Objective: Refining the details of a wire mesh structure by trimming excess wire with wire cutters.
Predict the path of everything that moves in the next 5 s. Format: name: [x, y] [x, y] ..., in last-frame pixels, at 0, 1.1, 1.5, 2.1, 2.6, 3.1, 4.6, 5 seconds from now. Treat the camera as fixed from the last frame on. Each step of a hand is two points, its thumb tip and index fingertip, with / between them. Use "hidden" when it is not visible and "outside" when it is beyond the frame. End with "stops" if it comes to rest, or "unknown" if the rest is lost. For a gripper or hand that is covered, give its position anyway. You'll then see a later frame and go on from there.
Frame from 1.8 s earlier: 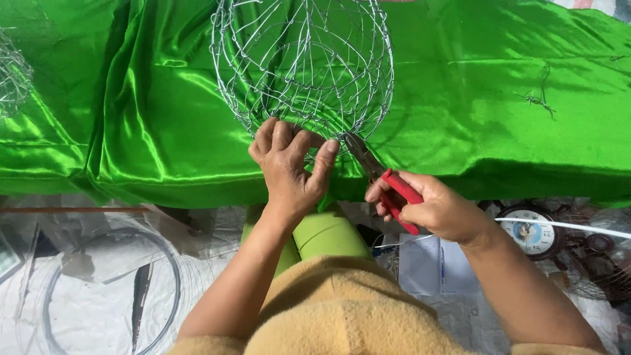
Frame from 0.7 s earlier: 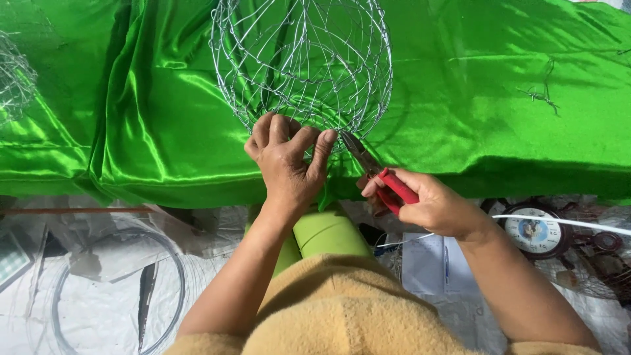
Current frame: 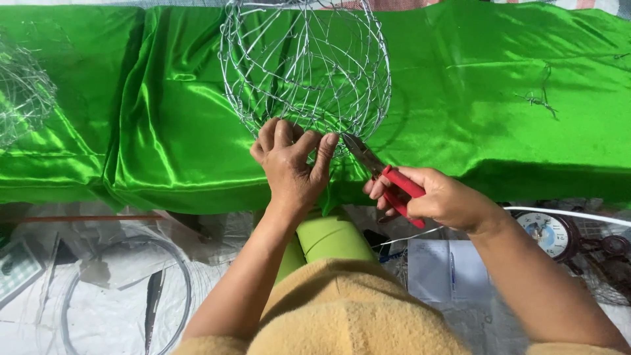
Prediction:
large round wire mesh basket: [305, 71] [305, 74] [302, 75] [307, 74] [303, 70] [317, 73] [377, 71] [364, 79]
red-handled wire cutters: [383, 177] [378, 179] [375, 179] [377, 168] [376, 168] [423, 121] [460, 121] [460, 121]
left hand: [338, 135]/[320, 154] [338, 140]/[320, 158] [336, 139]/[318, 156] [338, 138]/[313, 164] [339, 133]/[312, 154] [332, 132]/[314, 107] [227, 117]/[219, 97] [217, 131]/[205, 110]
right hand: [411, 221]/[373, 195] [417, 220]/[376, 193] [414, 219]/[377, 198] [401, 180]/[389, 169] [392, 189]/[383, 166] [409, 125]/[420, 116] [435, 111]/[425, 102] [435, 97]/[418, 93]

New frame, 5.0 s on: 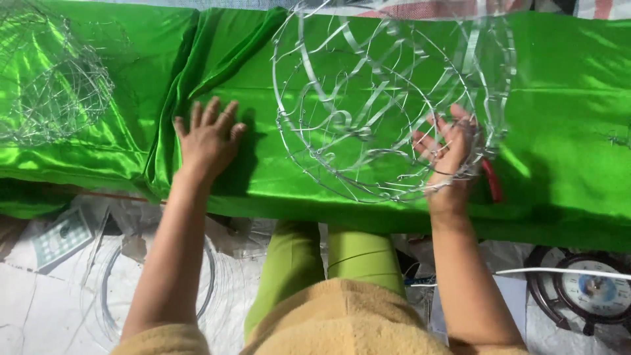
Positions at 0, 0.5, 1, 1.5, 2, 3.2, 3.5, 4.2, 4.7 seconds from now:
large round wire mesh basket: [392, 97] [355, 93] [351, 91] [350, 95] [338, 98] [300, 111] stops
red-handled wire cutters: [486, 170] [486, 170] [473, 145] [467, 145] [501, 133] [357, 220] [347, 212] [339, 211] [340, 212]
left hand: [243, 126]/[235, 104] [272, 114]/[266, 84] [269, 117]/[270, 91] [267, 117]/[277, 95] [256, 119]/[267, 98] [335, 140]/[319, 133] [332, 141]/[317, 142] stops
right hand: [473, 119]/[456, 111] [400, 139]/[431, 112] [437, 160]/[459, 147] [453, 155]/[470, 154] [520, 136]/[505, 150] [390, 279]/[362, 239] [394, 279]/[355, 213] [398, 289]/[348, 204] [398, 292]/[346, 208]

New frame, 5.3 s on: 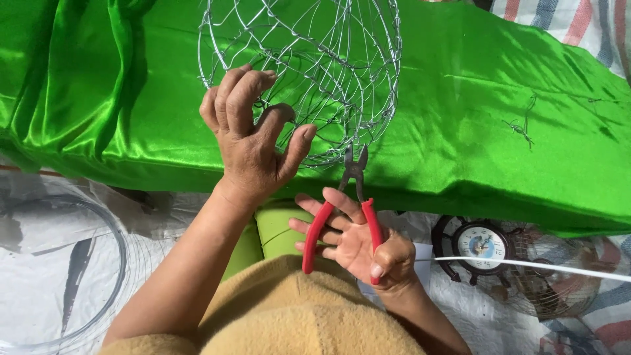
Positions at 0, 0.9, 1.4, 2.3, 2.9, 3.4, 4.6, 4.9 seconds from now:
left hand: [313, 120]/[291, 122] [332, 132]/[341, 122] [337, 143]/[340, 135] [338, 128]/[351, 102] [338, 127]/[354, 104] [338, 130]/[354, 105] [343, 134]/[355, 109] [343, 133]/[355, 108]
right hand: [386, 276]/[329, 193] [384, 272]/[321, 187] [381, 271]/[318, 188] [373, 267]/[307, 188] [375, 268]/[306, 185] [374, 268]/[308, 183] [372, 268]/[305, 187] [373, 268]/[304, 188]

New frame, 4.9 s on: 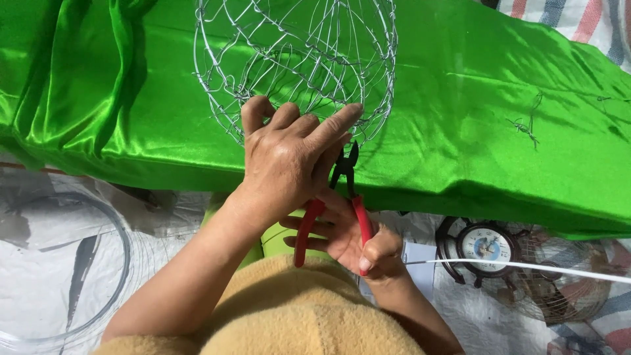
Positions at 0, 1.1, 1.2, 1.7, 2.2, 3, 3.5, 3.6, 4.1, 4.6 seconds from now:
large round wire mesh basket: [295, 71] [294, 72] [293, 72] [294, 69] [298, 71] [308, 74] [306, 79] [301, 80] [302, 81] [296, 83]
red-handled wire cutters: [337, 199] [338, 201] [343, 207] [389, 191] [399, 186] [405, 205] [409, 208] [410, 208] [409, 212] [402, 207]
left hand: [344, 133]/[356, 108] [343, 135]/[355, 110] [342, 130]/[352, 109] [342, 131]/[331, 77] [342, 138]/[334, 89] [349, 153]/[342, 114] [353, 170]/[349, 137] [353, 176]/[351, 142] [358, 181]/[361, 151] [359, 181]/[362, 149]
right hand: [374, 268]/[305, 188] [376, 271]/[307, 190] [374, 277]/[312, 197] [399, 251]/[369, 188] [407, 236]/[379, 188] [415, 240]/[413, 202] [419, 242]/[416, 205] [419, 239]/[417, 206] [413, 244]/[415, 210] [406, 239]/[407, 208]

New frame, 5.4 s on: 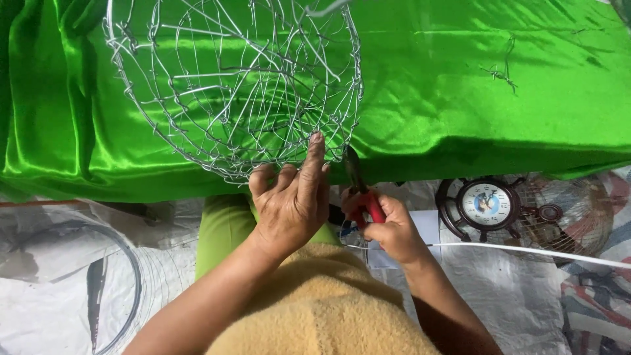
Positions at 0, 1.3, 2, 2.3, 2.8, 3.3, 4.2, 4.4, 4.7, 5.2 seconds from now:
large round wire mesh basket: [235, 79] [258, 81] [256, 81] [260, 80] [267, 83] [262, 84] [263, 79] [262, 80] [251, 74] [242, 53]
red-handled wire cutters: [363, 194] [396, 205] [399, 200] [400, 201] [405, 206] [407, 208] [406, 209] [403, 210] [389, 214] [363, 207]
left hand: [324, 169]/[316, 135] [314, 174]/[334, 140] [317, 181]/[340, 148] [318, 181]/[344, 152] [332, 174]/[349, 156] [299, 171]/[339, 163] [313, 186]/[352, 163] [306, 184]/[349, 161] [315, 178]/[341, 146] [309, 149]/[293, 101]
right hand: [362, 237]/[348, 209] [427, 259]/[371, 210] [437, 256]/[375, 204] [442, 251]/[382, 204] [441, 245]/[387, 213] [439, 243]/[384, 219] [430, 250]/[395, 229] [424, 251]/[396, 230] [419, 258]/[366, 212] [378, 272]/[346, 199]

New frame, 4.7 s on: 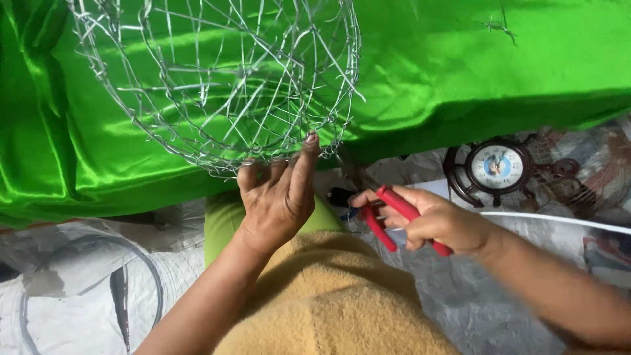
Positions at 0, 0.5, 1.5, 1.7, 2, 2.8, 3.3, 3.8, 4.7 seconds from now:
large round wire mesh basket: [217, 74] [199, 54] [213, 31] [213, 31] [213, 31] [225, 22] [251, 11] [232, 45] [230, 53]
red-handled wire cutters: [377, 200] [345, 196] [326, 190] [352, 171] [381, 91] [376, 102] stops
left hand: [299, 171]/[317, 135] [283, 143]/[250, 96] [207, 104]/[156, 66] [151, 118]/[106, 81] [161, 134]/[139, 114] [156, 135]/[130, 116] [151, 137]/[127, 118] [104, 94]/[103, 83] [138, 60]/outside
right hand: [414, 243]/[356, 201] [371, 262]/[330, 190] [352, 249]/[310, 179] [361, 217]/[335, 164] [372, 128]/[368, 97] [296, 99]/[343, 53] [334, 53]/[366, 22] [322, 56]/[338, 20] [323, 86]/[342, 32]

